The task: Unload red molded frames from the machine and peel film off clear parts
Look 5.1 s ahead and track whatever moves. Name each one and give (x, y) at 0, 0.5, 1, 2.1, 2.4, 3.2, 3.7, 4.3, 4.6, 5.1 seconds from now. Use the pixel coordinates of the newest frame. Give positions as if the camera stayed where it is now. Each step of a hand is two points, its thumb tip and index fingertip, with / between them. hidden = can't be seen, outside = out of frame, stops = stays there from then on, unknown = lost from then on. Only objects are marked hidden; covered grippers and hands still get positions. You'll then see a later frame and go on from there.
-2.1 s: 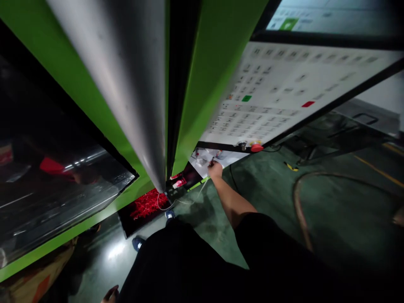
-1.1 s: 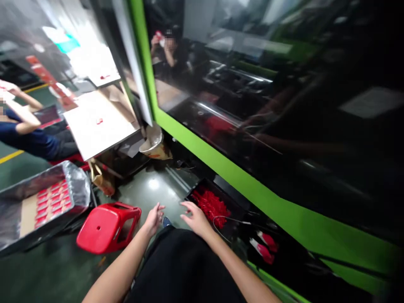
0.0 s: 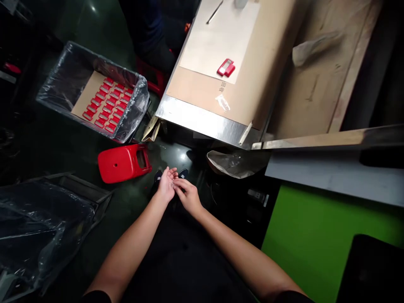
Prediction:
red plastic stool: (123, 162) (130, 169) (135, 174) hidden hidden hidden hidden hidden hidden hidden
small clear plastic part with film: hidden hidden (183, 116) (185, 116) (179, 135) (196, 156) (195, 155) (195, 156) (195, 155) (198, 156)
right hand: (176, 187)/(171, 183) (205, 174)/(204, 173) (222, 148)/(221, 143) (188, 116)/(190, 112) (182, 136)/(188, 124) (198, 163)/(193, 165) (198, 161)/(193, 164) (195, 163)/(196, 161) (194, 162)/(193, 162) (199, 164)/(195, 166)

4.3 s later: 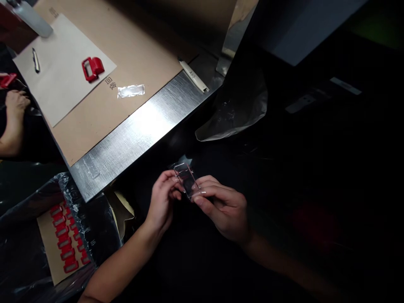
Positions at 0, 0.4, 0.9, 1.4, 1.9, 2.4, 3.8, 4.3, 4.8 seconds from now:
small clear plastic part with film: (187, 180) (184, 181) (189, 177) (190, 178) (190, 177) (181, 188) (174, 202) (197, 164) (198, 165)
left hand: (177, 178)/(179, 175) (171, 173)/(170, 172) (208, 249)/(215, 248) (207, 250)/(212, 252) (195, 237)/(195, 243) (166, 200)/(159, 200) (152, 171)/(134, 151) (195, 214)/(198, 199) (201, 231)/(196, 185)
right hand: (196, 199)/(192, 200) (193, 199)/(193, 201) (202, 196)/(202, 204) (201, 199)/(203, 204) (200, 196)/(203, 206) (192, 209)/(195, 213) (189, 215)/(188, 220) (201, 181)/(198, 185) (205, 185)/(201, 191)

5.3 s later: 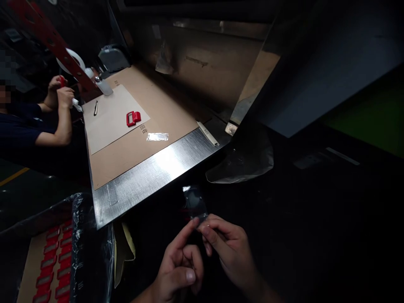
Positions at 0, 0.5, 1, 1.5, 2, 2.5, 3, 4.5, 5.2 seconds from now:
small clear plastic part with film: (195, 204) (194, 211) (186, 216) (169, 136) (160, 139) stops
small clear plastic part with film: (112, 194) (112, 194) (112, 194) (110, 195) (122, 208) (194, 227) (179, 232) (186, 218) (191, 217)
left hand: (191, 275)/(194, 221) (185, 269)/(199, 218) (128, 226)/(133, 189) (118, 208)/(113, 199) (118, 215)/(119, 212) (191, 246)/(187, 237) (174, 223)/(174, 223) (194, 285)/(198, 274) (186, 277)/(189, 279)
right hand: (202, 228)/(200, 238) (202, 233)/(202, 247) (194, 231)/(197, 244) (172, 145)/(176, 152) (173, 179)/(174, 177) (190, 229)/(193, 235) (187, 249)/(189, 257) (194, 232)/(198, 246) (197, 235)/(201, 248)

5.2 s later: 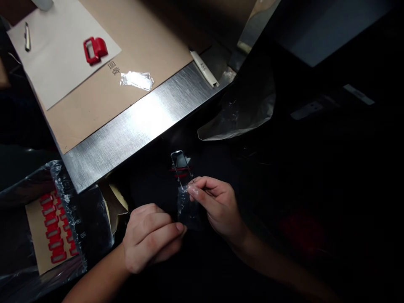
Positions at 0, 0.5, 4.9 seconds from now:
left hand: (177, 225)/(180, 227) (171, 215)/(172, 218) unknown
right hand: (189, 187)/(192, 198) (188, 186)/(186, 193) unknown

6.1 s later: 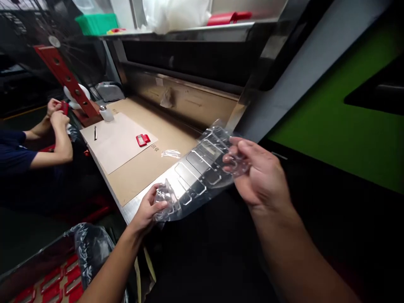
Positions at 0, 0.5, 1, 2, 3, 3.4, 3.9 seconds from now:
long film strip of clear parts: (197, 173) (181, 180) (182, 179) (148, 198) stops
white utility knife: hidden (206, 146) (206, 146) (148, 204) (142, 212) (141, 212) (144, 221)
left hand: (166, 201)/(165, 186) (145, 194)/(136, 193) (133, 210)/(123, 206) (134, 203)/(125, 202) stops
right hand: (240, 144)/(234, 142) (205, 155)/(203, 156) (205, 150)/(202, 149) (146, 207)/(147, 196) (144, 215)/(141, 209) (145, 216)/(142, 203) (151, 229)/(147, 214)

